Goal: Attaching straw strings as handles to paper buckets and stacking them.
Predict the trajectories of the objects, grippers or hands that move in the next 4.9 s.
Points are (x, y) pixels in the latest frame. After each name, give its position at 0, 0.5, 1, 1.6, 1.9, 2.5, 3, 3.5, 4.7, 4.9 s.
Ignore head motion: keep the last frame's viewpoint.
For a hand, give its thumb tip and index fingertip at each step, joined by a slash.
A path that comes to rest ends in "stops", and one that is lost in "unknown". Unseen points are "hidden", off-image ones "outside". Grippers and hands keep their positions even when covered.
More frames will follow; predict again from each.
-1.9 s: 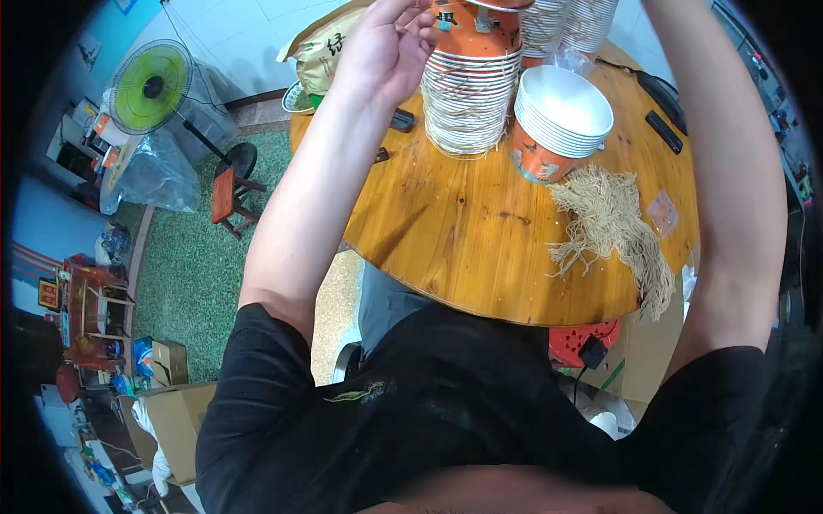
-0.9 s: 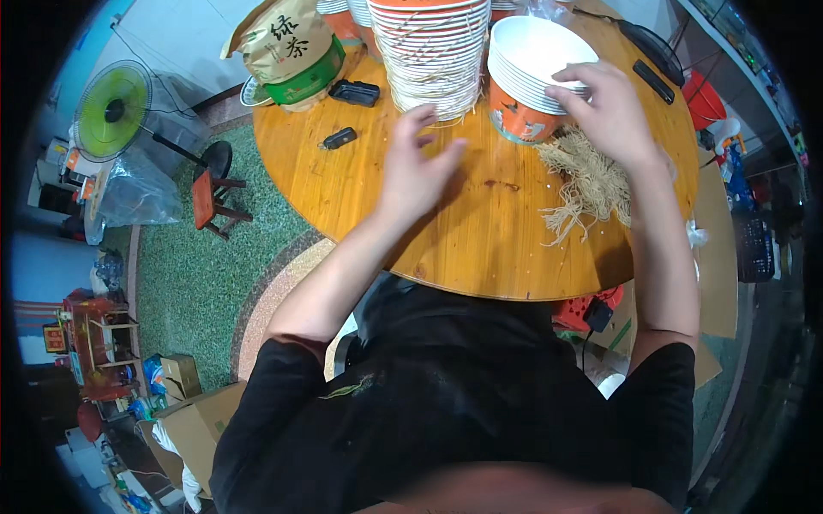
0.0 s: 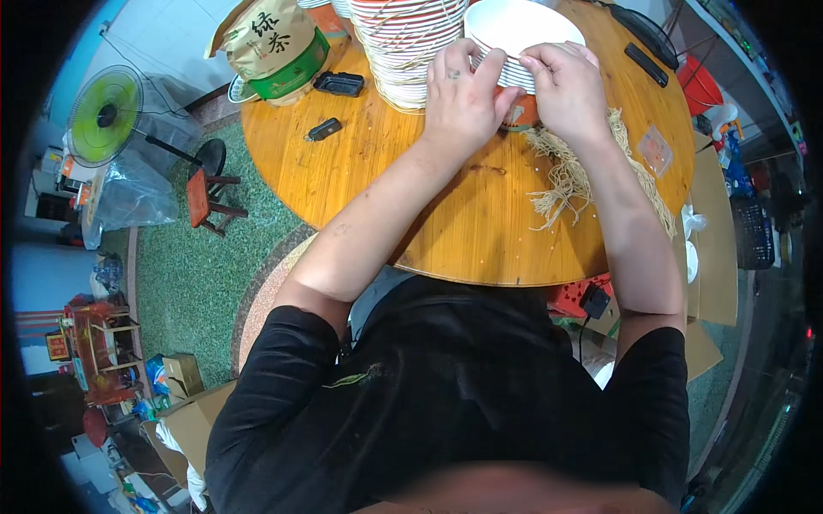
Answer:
orange paper bucket: (522, 32) (535, 26) (497, 162) (451, 170) (437, 160) (424, 139) (419, 147) stops
straw string: hidden hidden hidden hidden hidden hidden hidden (521, 208) (503, 224) (503, 227)
left hand: (514, 92)/(502, 57) (521, 96)/(510, 57) (431, 269)/(361, 117) (438, 242)/(363, 130) (441, 235)/(436, 204) (431, 201)/(427, 180) (438, 235)/(435, 223) (488, 252)/(494, 228) (496, 232)/(498, 223) (488, 234)/(487, 226)
right hand: (526, 57)/(524, 58) (576, 20)/(583, 14) (597, 196)/(582, 190) (476, 230)/(524, 124) (467, 226)/(504, 141) (556, 191)/(557, 188) (556, 193)/(559, 191) (533, 212)/(539, 209) (510, 232)/(511, 226) (513, 231)/(516, 224)

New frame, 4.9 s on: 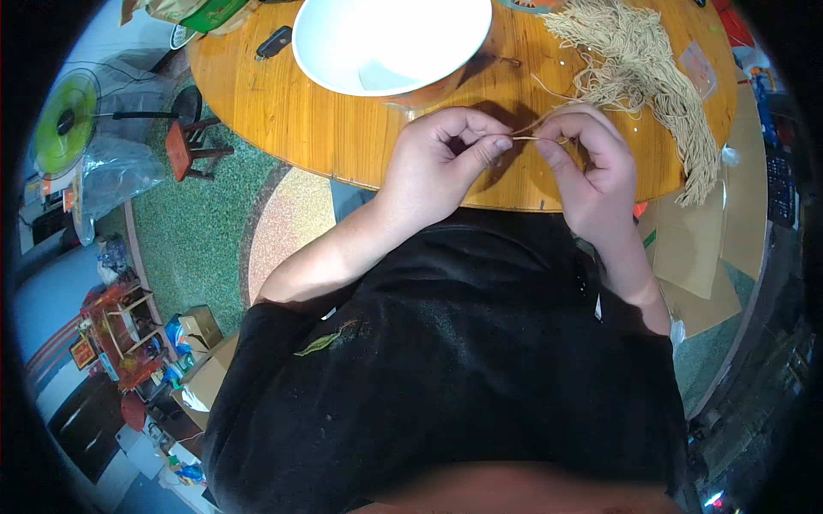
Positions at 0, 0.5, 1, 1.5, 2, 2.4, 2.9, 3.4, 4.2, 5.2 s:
orange paper bucket: (392, 39) (392, 39) (392, 39) (392, 39) (392, 39) (392, 39) (377, 44) (382, 47) (378, 59) (365, 47)
straw string: (525, 136) (518, 147) (490, 118) (469, 162) (463, 228) (484, 208) (454, 107) (454, 95) (447, 90) (428, 111)
left hand: (504, 145)/(502, 134) (500, 158)/(497, 154) (376, 171)/(373, 173) (340, 242)/(339, 230) (426, 205)/(429, 182) (435, 186)/(423, 138) (424, 106)/(431, 69) (445, 95)/(431, 69) (428, 85)/(433, 75) (415, 85)/(420, 73)
right hand: (539, 143)/(544, 134) (535, 147)/(541, 142) (605, 90)/(600, 79) (633, 79)/(617, 50) (448, 201)/(442, 183) (464, 157)/(459, 157) (463, 114)/(458, 110) (461, 101)/(454, 96) (451, 95)/(443, 92) (430, 123)/(425, 113)

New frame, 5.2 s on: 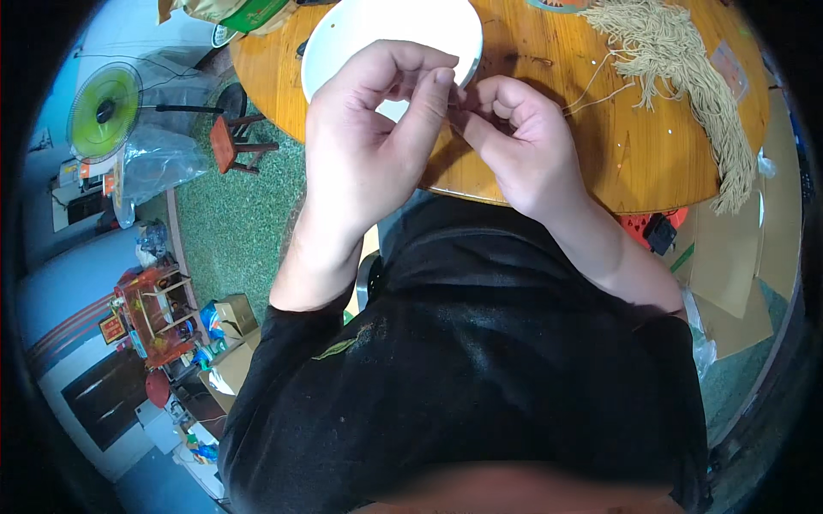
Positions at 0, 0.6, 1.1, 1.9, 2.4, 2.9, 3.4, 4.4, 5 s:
straw string: (455, 105) (492, 66) (469, 87) (472, 64) (466, 62) (466, 83) (459, 80) (439, 80) (465, 66)
left hand: (440, 79)/(445, 68) (441, 92)/(459, 68) (456, 90)/(451, 79) (447, 73)/(448, 73) (446, 73)/(448, 70) (454, 99)/(460, 79) (439, 89)/(445, 80) (429, 135)/(442, 125) (445, 86)/(457, 75)
right hand: (459, 118)/(454, 109) (505, 67)/(508, 64) (472, 98)/(466, 86) (471, 101)/(478, 90) (461, 90)/(472, 84) (482, 82)/(467, 83) (478, 77)/(475, 55) (439, 49)/(440, 38) (462, 116)/(476, 93)

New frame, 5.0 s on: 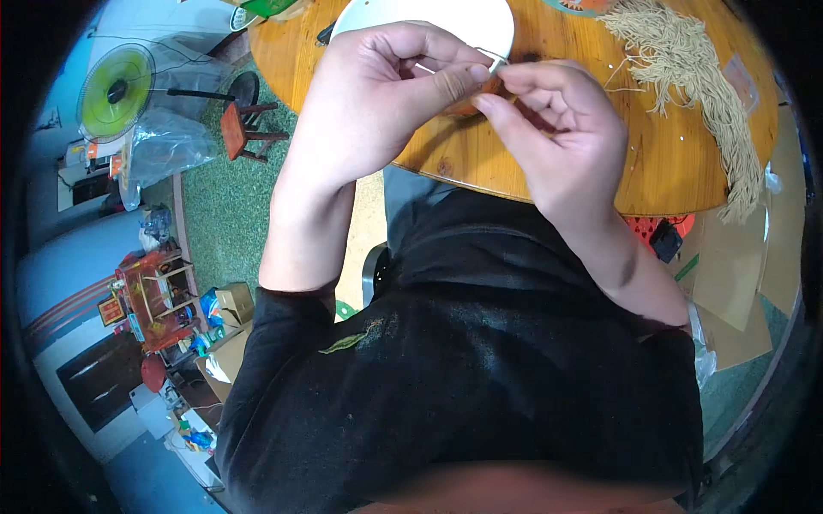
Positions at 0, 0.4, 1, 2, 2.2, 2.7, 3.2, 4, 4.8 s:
orange paper bucket: (424, 33) (420, 27) (442, 30) (442, 32) (443, 32) (447, 32) (442, 27) stops
straw string: (491, 57) (486, 69) (502, 41) (512, 57) (512, 56) (512, 56) (519, 50) (532, 81) (528, 121)
left hand: (471, 75)/(482, 65) (468, 55)/(475, 44) (464, 39)/(463, 21) (495, 62)/(497, 52) (499, 62)/(500, 54) (488, 57)/(484, 52) (519, 89)/(521, 73) (476, 50)/(467, 45) (484, 99)/(491, 81)
right hand: (485, 105)/(500, 84) (487, 93)/(498, 86) (505, 67)/(506, 62) (523, 61)/(537, 44) (523, 59)/(532, 44) (532, 60)/(547, 40) (515, 68)/(536, 58) (556, 92)/(606, 71) (543, 148)/(544, 107)

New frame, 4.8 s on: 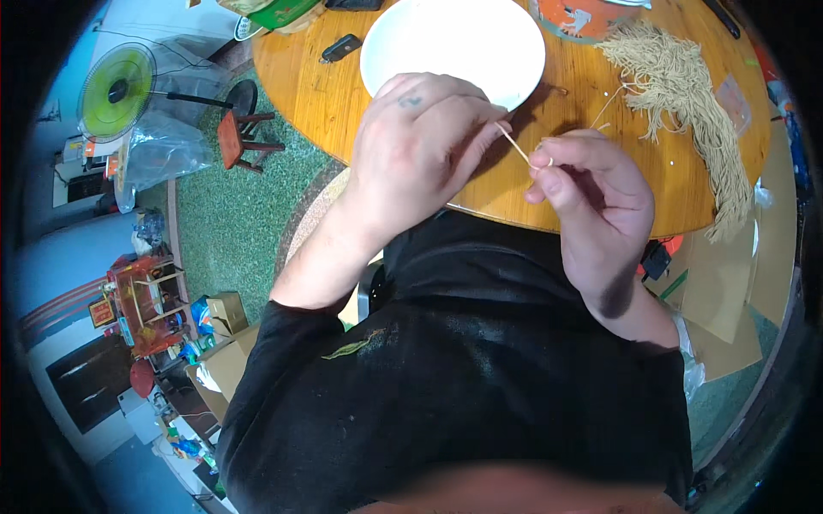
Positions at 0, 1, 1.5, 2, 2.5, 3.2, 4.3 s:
orange paper bucket: (453, 54) (482, 56) (427, 68) (417, 77) (400, 83) (400, 83) (416, 83)
straw string: (527, 157) (523, 184) (569, 189) (524, 20) (495, 64) (497, 78) (501, 74)
left hand: (486, 131)/(495, 115) (447, 128)/(451, 120) (333, 100)/(340, 77) (371, 152)/(391, 140) (521, 182)/(513, 130) (473, 197)/(492, 160) (460, 139)/(476, 101)
right hand: (541, 184)/(544, 147) (543, 234)/(547, 237) (627, 261)/(623, 256) (666, 63)/(622, 30) (578, 78)/(524, 50) (484, 193)/(486, 167) (497, 136)/(505, 130)

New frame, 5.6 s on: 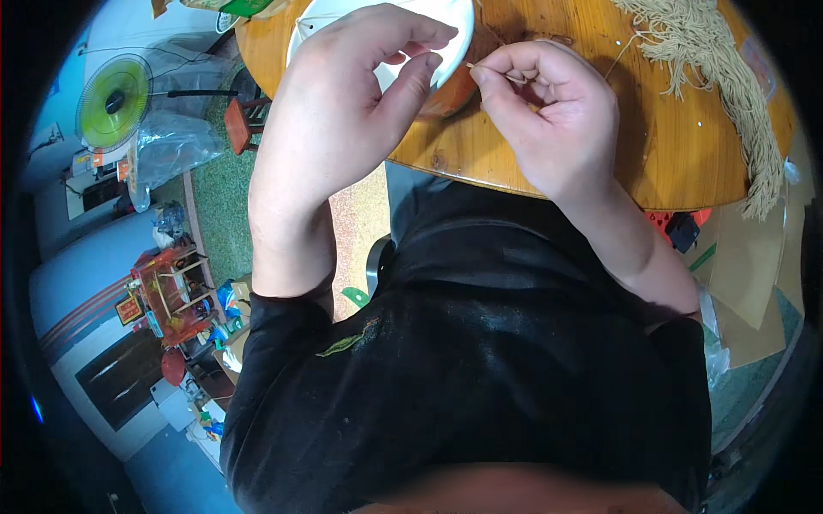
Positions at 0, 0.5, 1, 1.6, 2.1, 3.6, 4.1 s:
orange paper bucket: (386, 45) (388, 44) (389, 43) (364, 41) (375, 46) (388, 40) (387, 48)
straw string: (484, 26) (485, 26) (484, 20) outside (452, 21) (479, 69) (482, 51)
left hand: (427, 60)/(447, 38) (432, 59)/(447, 37) (439, 64)/(447, 51) (432, 56)/(447, 42) (427, 50)/(436, 37) (457, 78)/(459, 57) (459, 40)/(466, 51)
right hand: (478, 81)/(484, 75) (471, 81)/(480, 74) (468, 77)/(477, 68) (552, 34)/(573, 38) (488, 20)/(518, 26) (494, 85)/(498, 49) (515, 72)/(513, 63)

